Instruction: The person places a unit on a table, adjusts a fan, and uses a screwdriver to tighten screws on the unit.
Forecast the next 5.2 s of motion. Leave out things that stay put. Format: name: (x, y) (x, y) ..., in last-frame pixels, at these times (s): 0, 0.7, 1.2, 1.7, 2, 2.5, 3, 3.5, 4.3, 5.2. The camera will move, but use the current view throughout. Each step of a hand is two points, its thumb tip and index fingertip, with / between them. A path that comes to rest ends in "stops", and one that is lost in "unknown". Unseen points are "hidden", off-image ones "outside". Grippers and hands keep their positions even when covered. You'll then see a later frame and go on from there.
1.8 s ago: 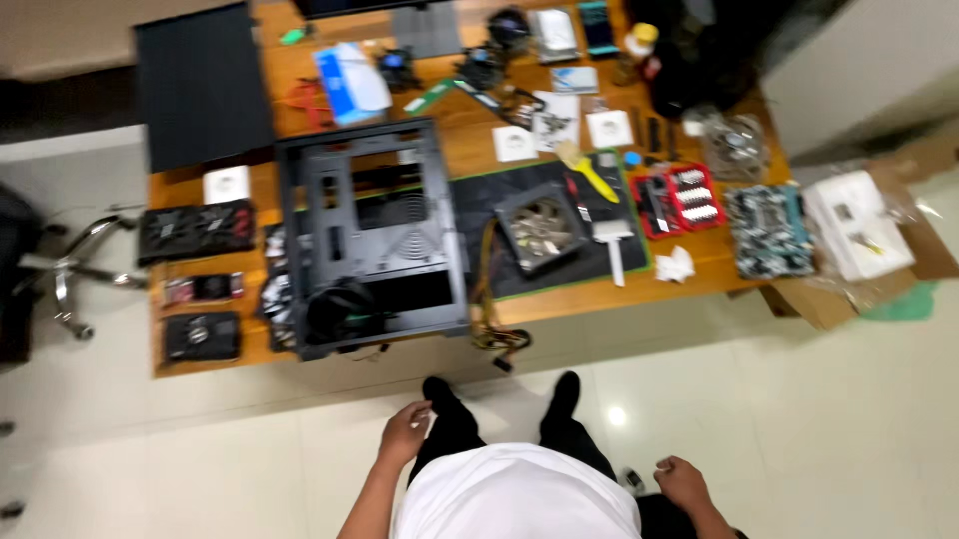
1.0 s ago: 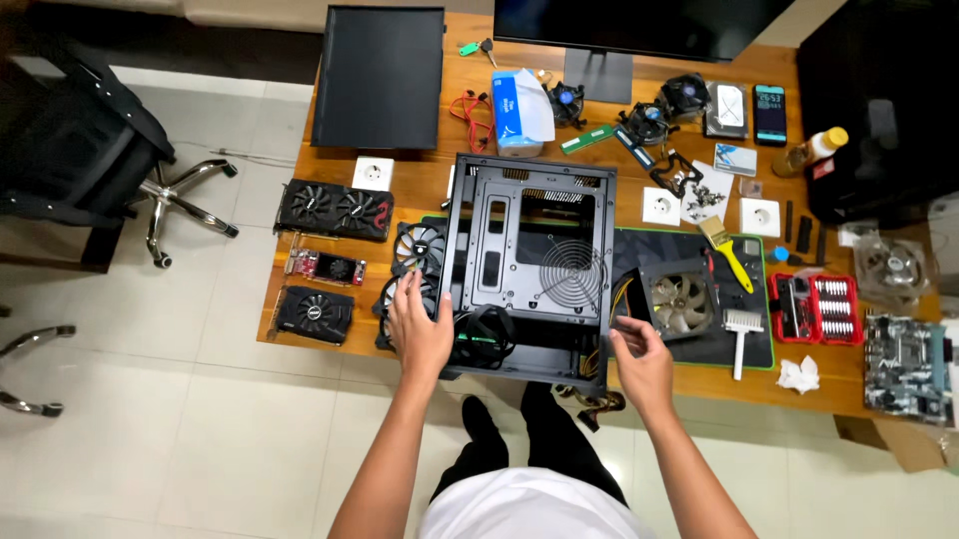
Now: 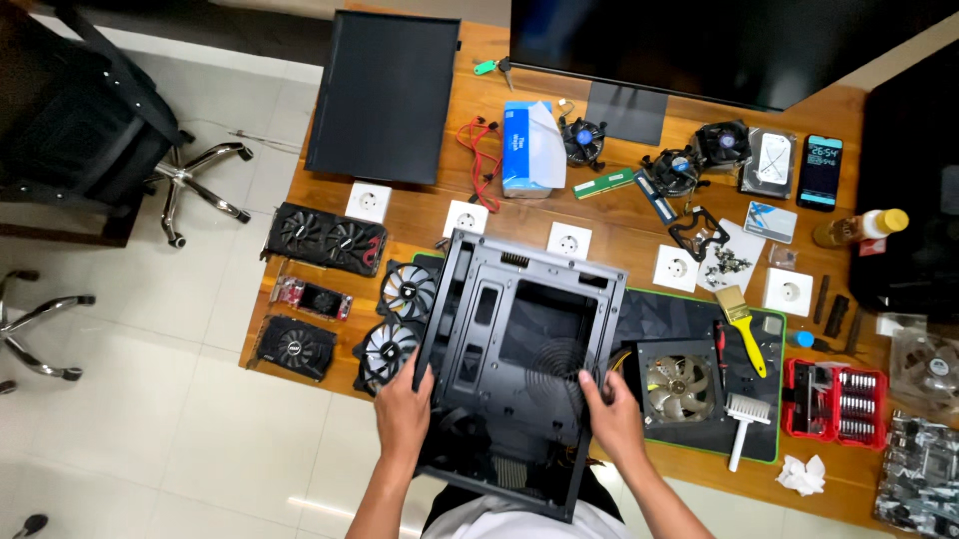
black open computer case: (517, 371) (506, 378) (542, 374) (529, 366) (518, 351) stops
left hand: (428, 371)/(418, 350) (416, 393)/(405, 375) (446, 380)/(436, 358) (443, 372)/(430, 346) (432, 364)/(426, 338) (385, 360)/(393, 339) (346, 378)/(368, 357) (395, 416)/(411, 382) (670, 511)/(684, 483) (669, 409)/(632, 375)
right hand: (586, 374)/(608, 401) (585, 382)/(598, 408) (628, 370)/(613, 382) (620, 357)/(610, 380) (604, 343)/(598, 354) (608, 347)/(607, 358) (603, 428)/(608, 416) (595, 519)/(603, 506) (712, 470)/(713, 453) (777, 472)/(778, 443)

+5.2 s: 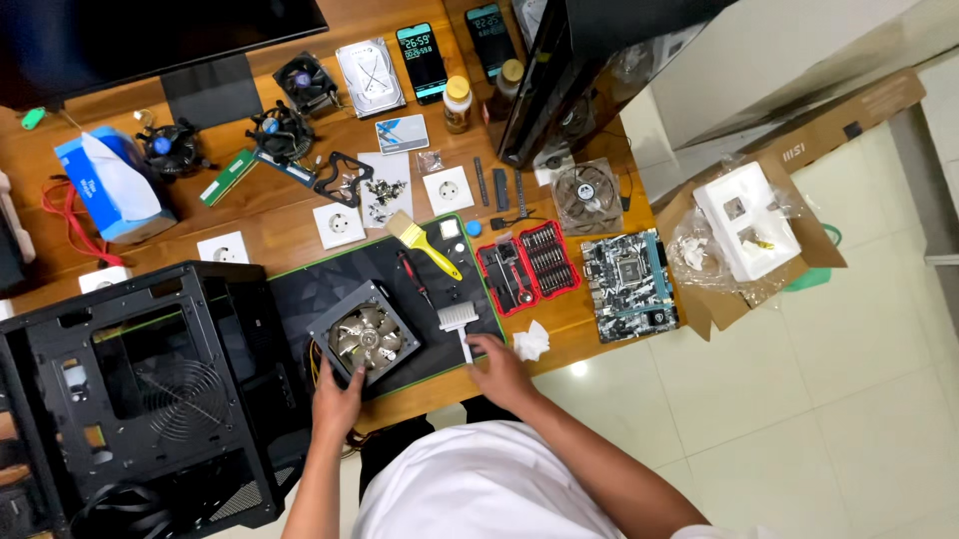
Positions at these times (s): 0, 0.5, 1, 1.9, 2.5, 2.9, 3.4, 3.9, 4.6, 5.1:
grey power supply unit with cables: (366, 338) (365, 341) (381, 354) (377, 349) (376, 351) (376, 351) (373, 356) (380, 357) (393, 362) (446, 375)
left hand: (361, 369)/(327, 354) (354, 369)/(326, 351) (363, 380)/(336, 357) (402, 374)/(380, 339) (383, 377)/(378, 329) (381, 372)/(371, 329) (355, 373)/(304, 350) (360, 386)/(321, 373) (369, 395)/(371, 392) (368, 442)/(385, 438)
right hand: (473, 369)/(465, 343) (527, 360)/(535, 331) (536, 343)/(529, 326) (428, 379)/(413, 354) (430, 388)/(415, 360) (434, 388)/(420, 361) (430, 379)/(429, 344) (423, 390)/(424, 337) (407, 362)/(432, 321) (474, 369)/(470, 335)

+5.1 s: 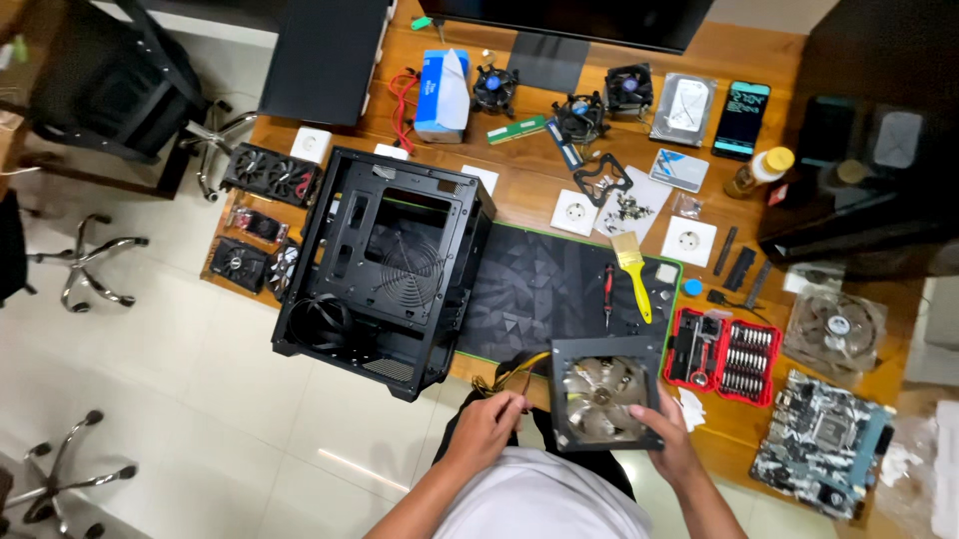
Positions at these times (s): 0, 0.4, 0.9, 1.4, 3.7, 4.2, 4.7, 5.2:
grey power supply unit with cables: (605, 395) (688, 479) (568, 495) (472, 488) hidden (381, 483) (269, 478) (227, 429)
round wire fan grille: (405, 298) (405, 298) (405, 298) (405, 298) (405, 298) (405, 298) (405, 298) (407, 267)
left hand: (521, 401)/(529, 408) (498, 435)/(503, 444) (462, 514)/(442, 427) (403, 516)/(395, 441) unknown
right hand: (633, 409)/(638, 377) (737, 506)/(728, 488) (599, 534)/(594, 493) (509, 511)/(524, 453) (632, 289)/(648, 275) (595, 288)/(606, 277) (415, 307)/(408, 288) (396, 312)/(402, 234)

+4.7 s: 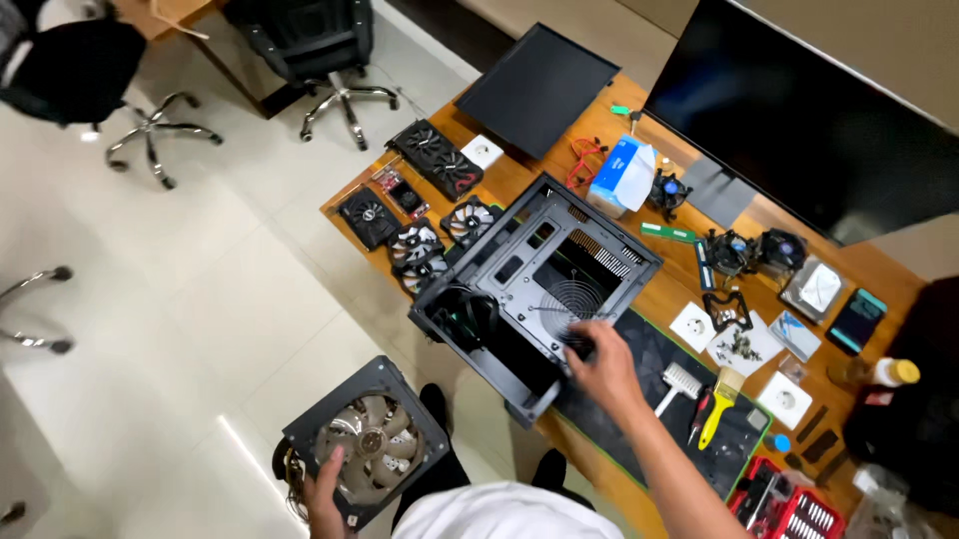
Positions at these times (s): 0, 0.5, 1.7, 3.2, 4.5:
grey power supply unit with cables: (367, 442) (350, 373) (635, 508) (668, 469) (670, 492)
round wire fan grille: (571, 310) (571, 311) (802, 503) (669, 472) (661, 494)
left hand: (339, 449)/(329, 451) (321, 367)/(317, 366) (614, 487)/(603, 453) (675, 445)/(640, 428) (669, 463)/(644, 467)
right hand: (573, 349)/(577, 330) (546, 343)/(585, 281) (742, 494)/(810, 448) (654, 536)/(688, 481) outside/(680, 496)

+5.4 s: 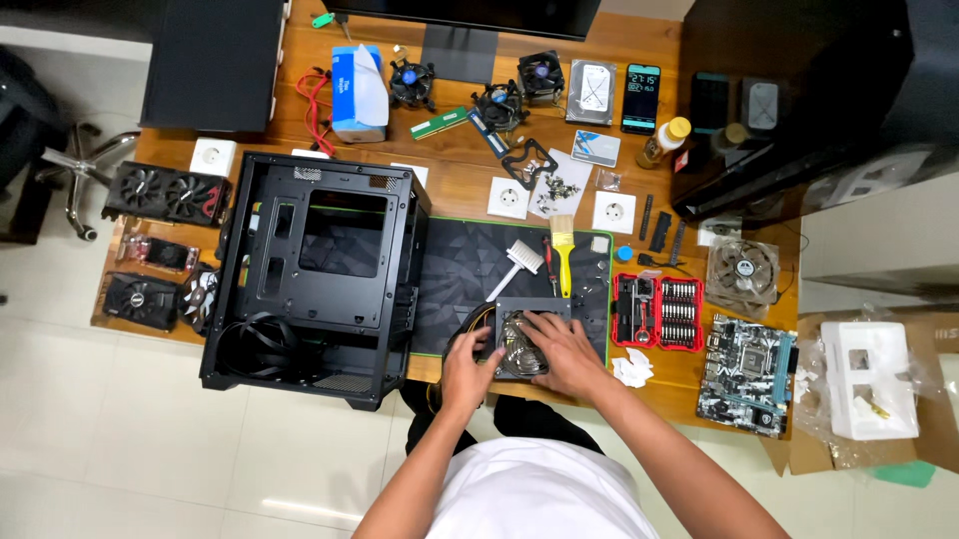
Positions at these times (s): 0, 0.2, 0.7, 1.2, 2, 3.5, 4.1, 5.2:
left hand: (501, 352)/(487, 330) (504, 354)/(493, 329) (506, 352)/(501, 331) (508, 359)/(503, 334) (525, 378)/(502, 334) (522, 373)/(504, 331) (518, 369)/(505, 332) (545, 367)/(544, 330)
right hand: (536, 384)/(519, 328) (535, 385)/(523, 332) (540, 381)/(535, 334) (562, 351)/(574, 326) (557, 344)/(558, 342) (556, 343)/(561, 340) (554, 343)/(560, 341) (597, 350)/(602, 349)

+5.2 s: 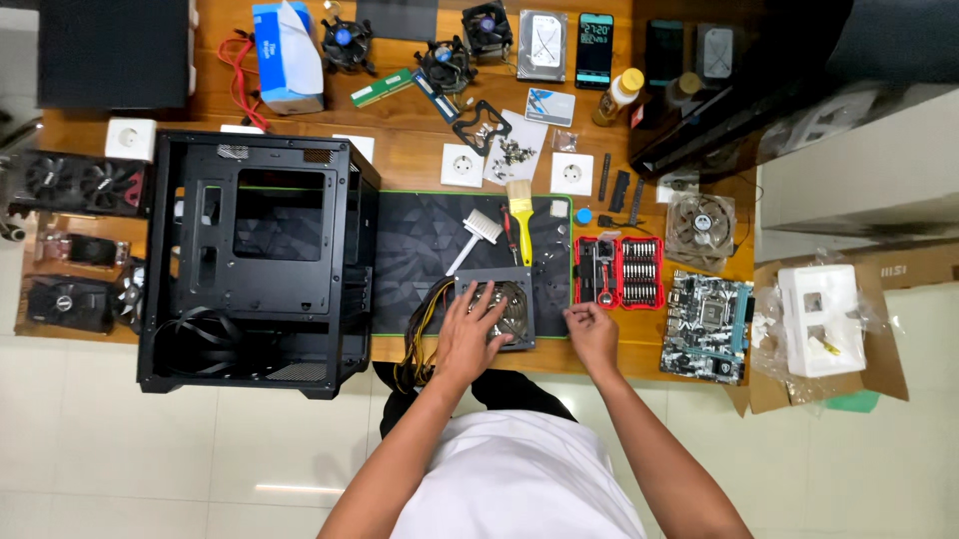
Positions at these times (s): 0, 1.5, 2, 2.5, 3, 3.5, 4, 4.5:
right hand: (564, 315)/(568, 313) (550, 260)/(554, 257) (539, 269)/(540, 263) (523, 288)/(521, 281) stops

